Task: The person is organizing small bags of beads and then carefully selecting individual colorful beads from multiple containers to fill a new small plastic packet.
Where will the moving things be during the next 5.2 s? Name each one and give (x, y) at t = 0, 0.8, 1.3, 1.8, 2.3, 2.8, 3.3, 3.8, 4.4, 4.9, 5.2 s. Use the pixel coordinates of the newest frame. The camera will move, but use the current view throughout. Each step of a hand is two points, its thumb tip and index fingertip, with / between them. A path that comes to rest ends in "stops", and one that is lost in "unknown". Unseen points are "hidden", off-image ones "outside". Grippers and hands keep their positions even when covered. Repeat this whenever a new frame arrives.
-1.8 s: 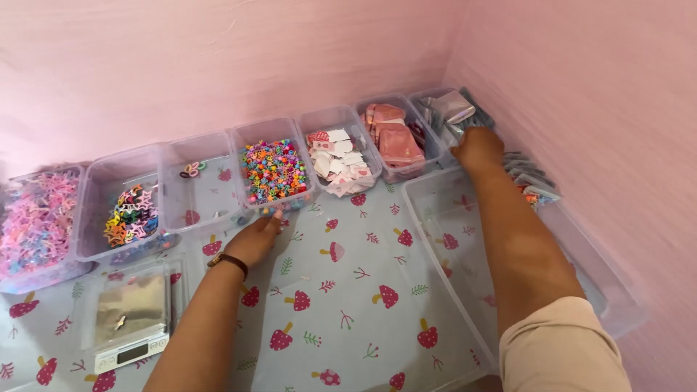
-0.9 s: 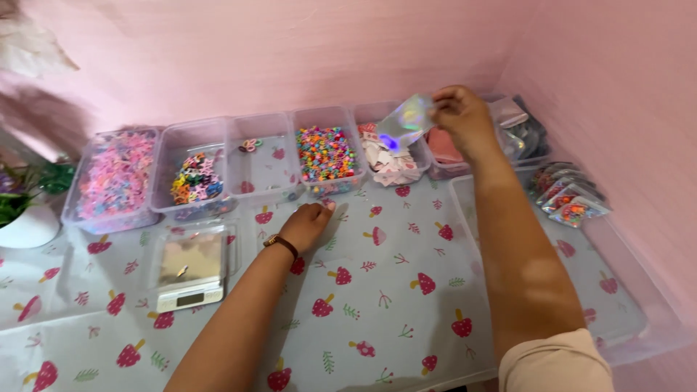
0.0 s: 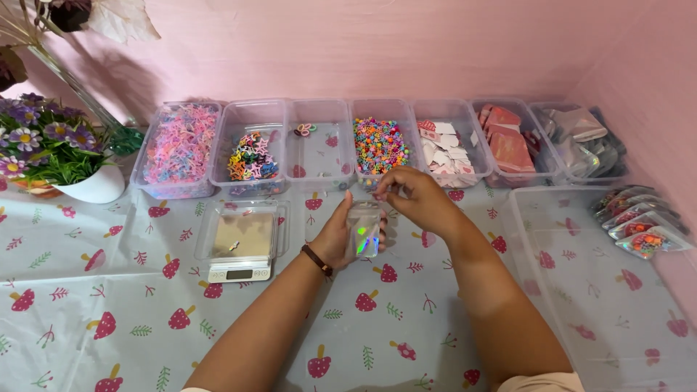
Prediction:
small holographic zip pouch: (365, 231) (368, 233) (375, 239) (365, 224) (365, 218) (366, 216) (366, 218) (366, 220) (361, 221) (358, 226) (360, 228)
red sticker with white lettering: hidden hidden hidden (425, 126) (425, 134) (425, 138) (434, 133) (399, 158) (374, 182) (367, 187) (362, 198)
left hand: (349, 191)/(384, 215) (360, 197)/(391, 212) (367, 211)/(385, 217) (363, 203)/(378, 207) (357, 195)/(377, 205) (358, 194)/(378, 203) (359, 196)/(376, 203) (365, 203)/(375, 205) (357, 203)/(372, 201) (352, 213)/(371, 207) (352, 212)/(371, 208)
right hand: (384, 196)/(377, 193) (373, 224)/(373, 222) (369, 219)/(374, 222) (431, 132)/(426, 124) (440, 135)/(432, 136) (430, 145)/(425, 134) (437, 134)/(431, 127) (407, 158)/(410, 143) (382, 182)/(378, 171) (376, 184)/(374, 174) (374, 196)/(367, 190)

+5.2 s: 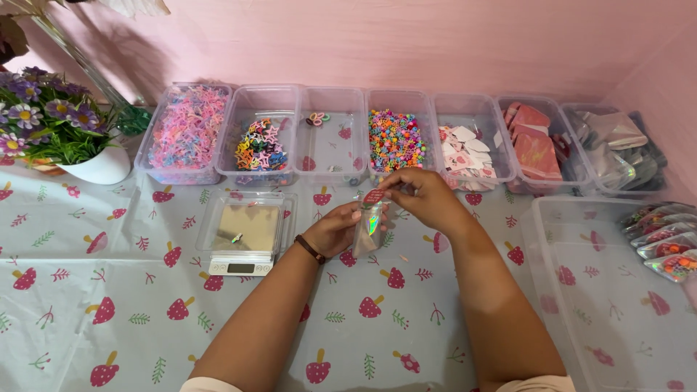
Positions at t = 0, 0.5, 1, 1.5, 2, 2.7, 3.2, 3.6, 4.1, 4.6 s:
small holographic zip pouch: (369, 229) (366, 229) (352, 235) (359, 224) stops
red sticker with white lettering: (374, 197) (366, 223) (353, 230) (358, 226) stops
left hand: (362, 212)/(382, 208) (361, 211)/(382, 204) (349, 191)/(373, 210) (351, 190)/(367, 202) (355, 193)/(377, 205) (348, 191)/(369, 207) (354, 191)/(374, 206) (352, 190)/(376, 203) (352, 189)/(383, 215) (341, 187)/(384, 213)
right hand: (387, 196)/(380, 189) (379, 212)/(371, 205) (363, 222)/(363, 220) (367, 222)/(367, 224) (367, 215)/(361, 225) (363, 216)/(366, 223) (365, 221)/(369, 222) (370, 224)/(369, 222) (395, 174)/(383, 165) (374, 172)/(381, 143)

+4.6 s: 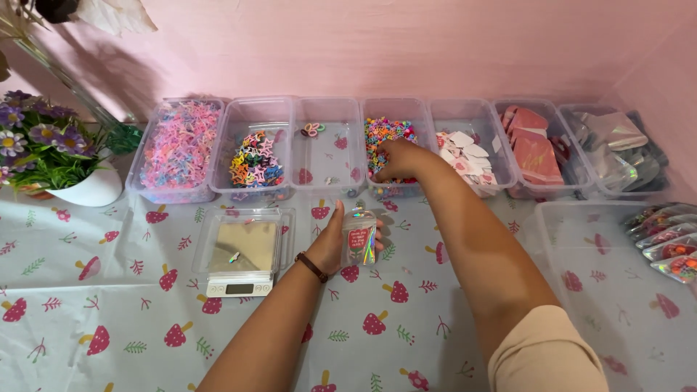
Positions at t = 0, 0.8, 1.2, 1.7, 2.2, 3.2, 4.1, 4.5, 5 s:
small handful of colorful beads: hidden (402, 148) (419, 157) (376, 216) (378, 217) (384, 220) (383, 225) (389, 218) (389, 223)
left hand: (339, 201)/(384, 226) (346, 210)/(380, 219) (347, 209)/(379, 217) (356, 214)/(378, 217) (360, 219)/(377, 224) (363, 235)/(375, 228) (364, 240)/(377, 219) (353, 218)/(373, 217) (362, 222)/(379, 224)
right hand: (371, 183)/(378, 152) (399, 137)/(392, 131) (409, 140)/(413, 155) (359, 225)/(358, 225) (367, 229)/(368, 243) (375, 228)/(363, 220) (379, 231)/(374, 224) stops

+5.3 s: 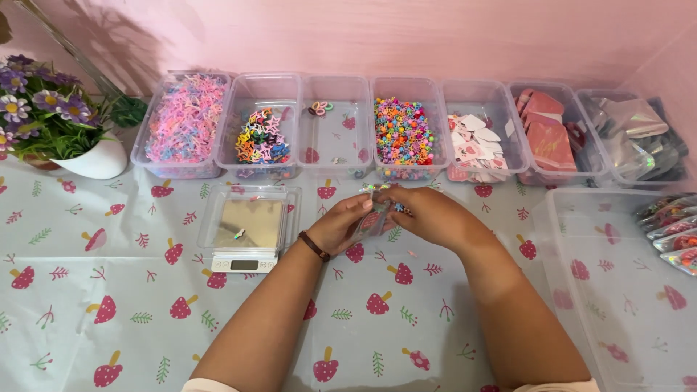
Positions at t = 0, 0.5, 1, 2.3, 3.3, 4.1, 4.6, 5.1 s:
left hand: (373, 201)/(389, 197) (376, 218)/(388, 202) (372, 216)/(386, 200) (380, 211)/(392, 193) (369, 196)/(386, 189) (372, 194)/(384, 179) (373, 197)/(385, 176) (377, 201)/(389, 177)

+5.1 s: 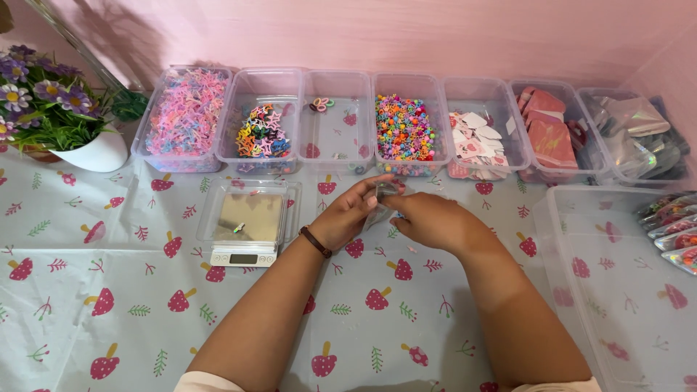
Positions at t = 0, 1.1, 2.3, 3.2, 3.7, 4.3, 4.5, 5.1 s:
right hand: (397, 219)/(386, 209) (377, 187)/(381, 193) (399, 173)/(400, 180) (383, 180)/(389, 187) (401, 202)/(382, 197) (399, 204)/(392, 201) (390, 195)/(397, 192) (394, 189)/(387, 188)

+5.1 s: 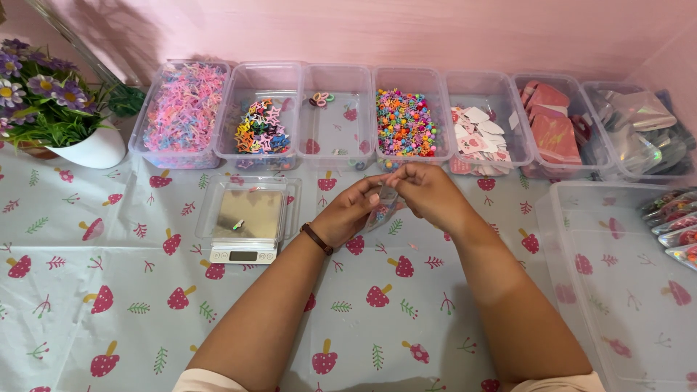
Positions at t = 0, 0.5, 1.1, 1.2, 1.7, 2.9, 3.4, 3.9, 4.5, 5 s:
small holographic zip pouch: (382, 207) (382, 202) (382, 195) (382, 196) (379, 198) (377, 215) (374, 219) (372, 202) stops
red sticker with white lettering: hidden hidden hidden hidden hidden (371, 215) (372, 219) (367, 212) (362, 204) (365, 204)
small handful of colorful beads: hidden hidden (412, 175) (411, 172) (396, 171) (375, 226) (375, 228) (370, 220) (363, 209) (366, 211)
left hand: (380, 196)/(392, 173) (379, 195)/(389, 171) (375, 190)/(384, 168) (376, 189)/(386, 166) (376, 189)/(384, 166) (373, 186)/(391, 180) (372, 194)/(398, 204) (372, 191)/(385, 193) (359, 177)/(386, 183) (358, 173)/(389, 196)
right hand: (396, 184)/(388, 184) (397, 193)/(385, 193) (413, 184)/(397, 162) (409, 174)/(398, 158) (391, 179)/(382, 165) (392, 214)/(386, 224) (390, 212)/(384, 215) (390, 208)/(384, 201) (413, 149)/(406, 157) (421, 119)/(409, 127)

